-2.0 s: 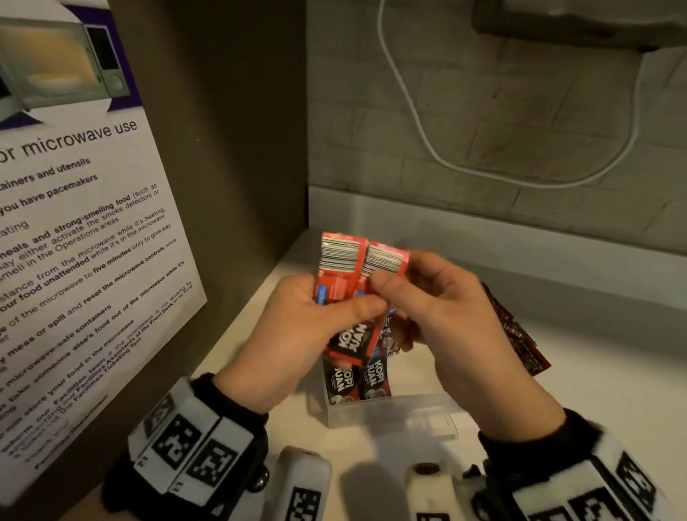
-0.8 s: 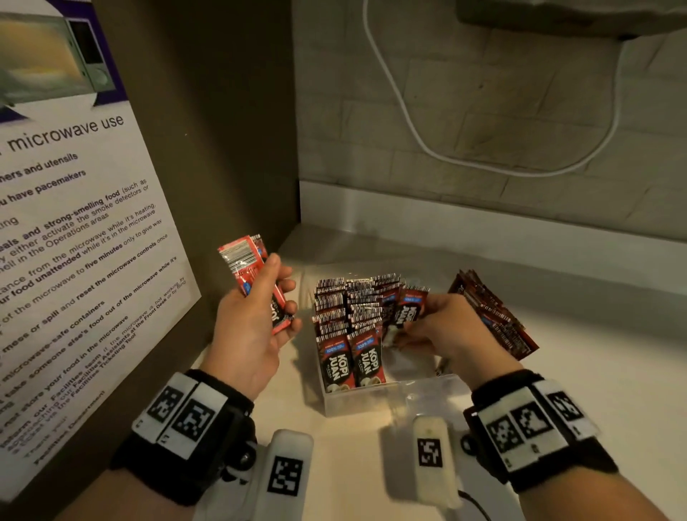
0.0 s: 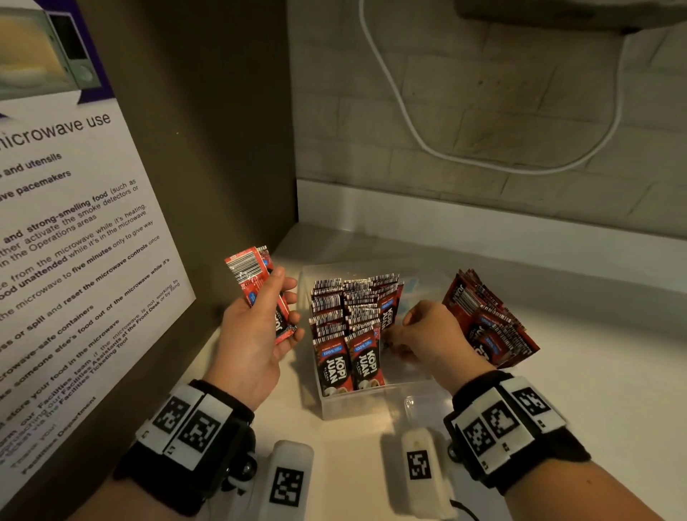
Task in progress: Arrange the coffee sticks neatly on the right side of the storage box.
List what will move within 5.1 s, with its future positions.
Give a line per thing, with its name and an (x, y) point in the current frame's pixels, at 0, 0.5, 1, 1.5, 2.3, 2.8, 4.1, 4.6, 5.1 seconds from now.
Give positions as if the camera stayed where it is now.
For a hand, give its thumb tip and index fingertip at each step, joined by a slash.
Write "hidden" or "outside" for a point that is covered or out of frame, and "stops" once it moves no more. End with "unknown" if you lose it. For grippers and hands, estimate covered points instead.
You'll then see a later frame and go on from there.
red Kopi Juan coffee stick: (257, 293) (256, 294) (257, 298) (340, 284) (362, 286) (406, 321) (389, 317) stops
red Kopi Juan coffee stick: hidden hidden hidden (315, 271) (288, 252) (259, 295) (291, 316) (292, 316) (259, 303)
left hand: (283, 265)/(298, 278) (279, 266)/(295, 279) (278, 263)/(282, 284) (344, 270)/(351, 267) (346, 275)/(316, 267) (279, 281)/(284, 287) (308, 301)/(325, 302) (308, 303)/(324, 306) (275, 309)/(277, 284)
right hand: (379, 334)/(399, 327) (379, 328)/(382, 339) (377, 335)/(394, 344) (378, 267)/(384, 272) (371, 300)/(368, 280) (411, 314)/(406, 313) (383, 334)/(397, 341) (379, 330)/(384, 345) (388, 331)/(399, 342)

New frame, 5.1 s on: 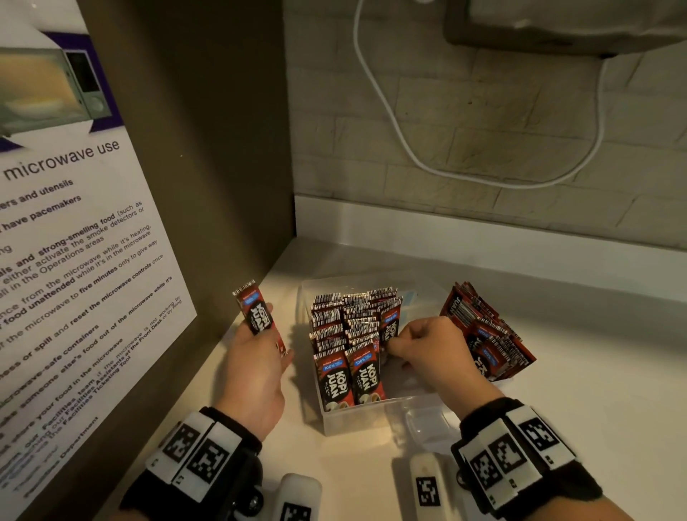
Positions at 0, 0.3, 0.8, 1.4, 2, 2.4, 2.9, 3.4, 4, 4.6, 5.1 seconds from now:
red Kopi Juan coffee stick: (260, 319) (305, 269) (401, 295) (393, 342) (393, 333) stops
left hand: (276, 325)/(277, 300) (325, 295)/(291, 256) (394, 332)/(344, 259) (357, 382)/(304, 294) (361, 380)/(306, 297) (360, 379)/(306, 297) (356, 365)/(303, 288) (501, 359)/(454, 287) (488, 355)/(430, 293) (485, 338)/(435, 301) (474, 345)/(420, 301)
right hand: (387, 345)/(398, 356) (400, 298)/(404, 300) (406, 304)/(411, 305) (405, 352)/(401, 348) (378, 349)/(396, 328) (373, 355)/(393, 327) (378, 354)/(406, 315) (500, 288)/(506, 252) (444, 293)/(441, 272) (449, 304)/(447, 301) (463, 284)/(455, 280)

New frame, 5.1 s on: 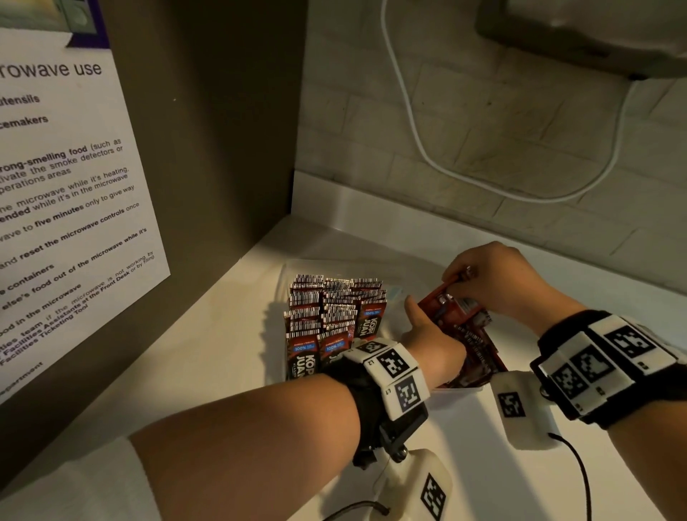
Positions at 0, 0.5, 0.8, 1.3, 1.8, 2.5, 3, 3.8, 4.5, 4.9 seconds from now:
bunch of red coffee sticks: (453, 305) (499, 271) (517, 270) (523, 272) (455, 256) (371, 262) (330, 251) (323, 253) (251, 247) (257, 248)
red Kopi Juan coffee stick: hidden hidden hidden hidden hidden hidden (346, 251) (378, 266) (370, 340) (365, 336)
left hand: (449, 349)/(403, 298) (454, 354)/(414, 295) (463, 356)/(427, 297) (460, 344)/(424, 290) (450, 212)/(456, 234) (391, 218)/(366, 212) (363, 236)/(373, 232) (380, 272)/(366, 240) (293, 223)/(287, 233) (302, 225)/(295, 231)
right hand: (450, 287)/(442, 281) (512, 248)/(512, 239) (532, 244)/(537, 234) (539, 244)/(543, 235) (478, 250)/(482, 230) (366, 306)/(395, 279) (365, 265)/(379, 245) (398, 253)/(400, 233) (376, 348)/(386, 341) (371, 346)/(382, 336)

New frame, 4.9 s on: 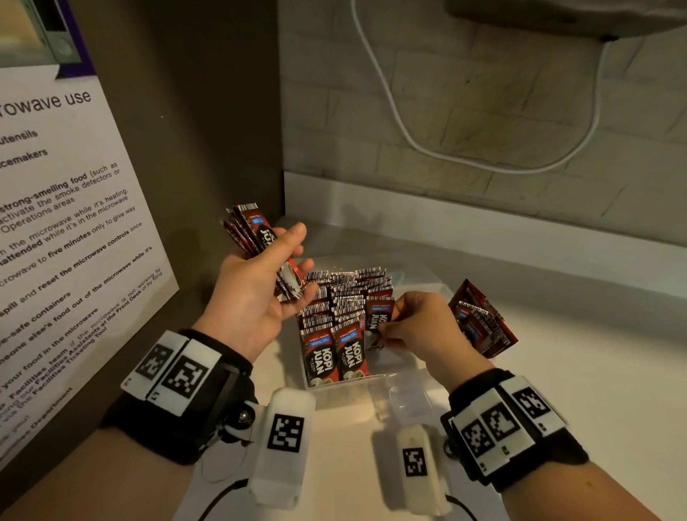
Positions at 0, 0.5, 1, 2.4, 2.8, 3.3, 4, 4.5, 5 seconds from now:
bunch of red coffee sticks: (265, 251) (287, 244) (331, 260) (299, 252) (302, 250) (333, 266) (302, 244) (277, 240) (298, 248)
red Kopi Juan coffee stick: hidden (315, 242) (392, 261) (377, 327) (376, 324) (376, 324) (376, 324) hidden hidden
red Kopi Juan coffee stick: hidden hidden hidden (321, 249) (334, 248) (393, 258) (429, 243) (382, 327) (379, 327)
red Kopi Juan coffee stick: hidden hidden hidden hidden hidden hidden hidden (293, 239) (315, 248)
left hand: (304, 224)/(298, 231) (321, 236)/(329, 229) (376, 260)/(370, 249) (325, 245)/(322, 236) (335, 254)/(332, 241) (371, 266)/(380, 271) (344, 239)/(330, 244) (295, 228)/(304, 227) (318, 239)/(325, 238)
right hand: (383, 333)/(393, 322) (389, 308)/(404, 294) (394, 263)/(402, 263) (377, 334)/(395, 322) (392, 288)/(411, 285) (400, 239)/(409, 231) (425, 256)/(424, 243) (392, 333)/(401, 326) (385, 333)/(397, 328)

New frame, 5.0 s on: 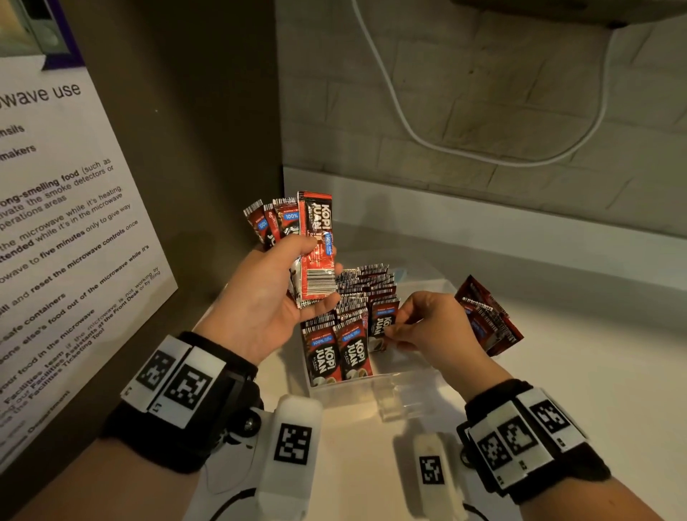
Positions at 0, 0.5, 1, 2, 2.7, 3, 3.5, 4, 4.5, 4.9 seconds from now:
bunch of red coffee sticks: (298, 245) (323, 255) (348, 265) (310, 257) (370, 274) (335, 261) (324, 263) (351, 290) (342, 278) (337, 274)
red Kopi Juan coffee stick: (382, 324) (396, 365) (396, 365) (396, 365) (396, 365) (396, 365) (396, 365) (394, 362) (400, 362) (417, 330)
red Kopi Juan coffee stick: (317, 245) (358, 257) (394, 259) (406, 334) (402, 276) (348, 262) (333, 265) (360, 293) (349, 281) (345, 276)
left hand: (320, 236)/(326, 235) (362, 258)/(361, 249) (387, 251)/(391, 258) (347, 237)/(350, 251) (424, 269)/(416, 269) (368, 243)/(383, 242) (355, 243)/(370, 240) (383, 271)/(397, 274) (374, 259)/(387, 261) (369, 252)/(381, 255)
right hand: (387, 331)/(400, 325) (408, 263)/(415, 258) (388, 267)/(389, 267) (410, 328)/(385, 303) (410, 281)/(413, 280) (392, 308)/(405, 290) (393, 336)/(396, 331) (396, 338)/(395, 339) (390, 337)/(396, 339) (416, 313)/(419, 303)

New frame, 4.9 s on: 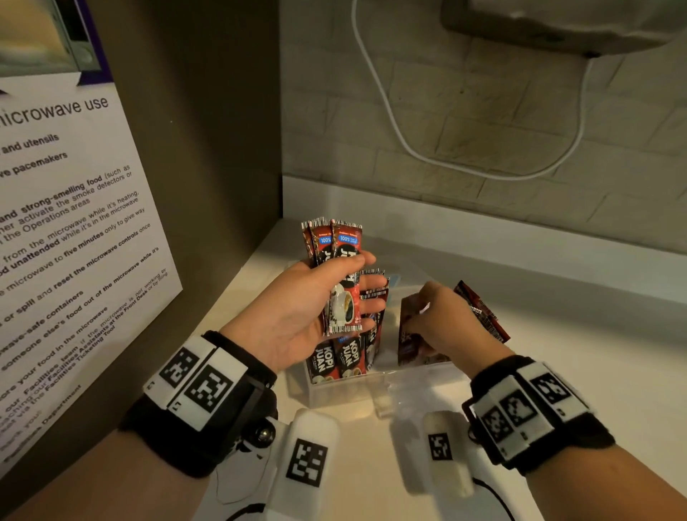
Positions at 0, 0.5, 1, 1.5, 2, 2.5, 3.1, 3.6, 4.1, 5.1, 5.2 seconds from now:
bunch of red coffee sticks: (337, 276) (338, 271) (317, 255) (312, 260) (315, 262) (287, 246) (292, 254) (302, 260) (341, 282) (306, 258) (314, 261)
red Kopi Juan coffee stick: (411, 331) (422, 295) (432, 316) (379, 339) (376, 327) (376, 324) (379, 314) (379, 314) hidden hidden hidden
red Kopi Juan coffee stick: (345, 277) (345, 274) (325, 256) (321, 262) (323, 264) (296, 247) (302, 256) (311, 262) (370, 292) (382, 326) (383, 324)
left hand: (367, 255)/(378, 259) (367, 255)/(379, 257) (345, 241)/(357, 238) (339, 244)/(351, 241) (341, 246)/(353, 243) (314, 229)/(327, 226) (319, 237)/(331, 235) (330, 244)/(342, 242) (393, 296)/(391, 269) (332, 265)/(335, 261) (338, 265)/(343, 262)
right hand: (409, 316)/(412, 306) (418, 296)/(412, 287) (429, 303)/(424, 296) (384, 340)/(394, 331) (376, 330)/(391, 319) (366, 332)/(389, 315) (323, 365)/(348, 336) (328, 363)/(353, 338) (380, 257)/(389, 262) (392, 321)/(398, 316) (391, 319)/(399, 315)

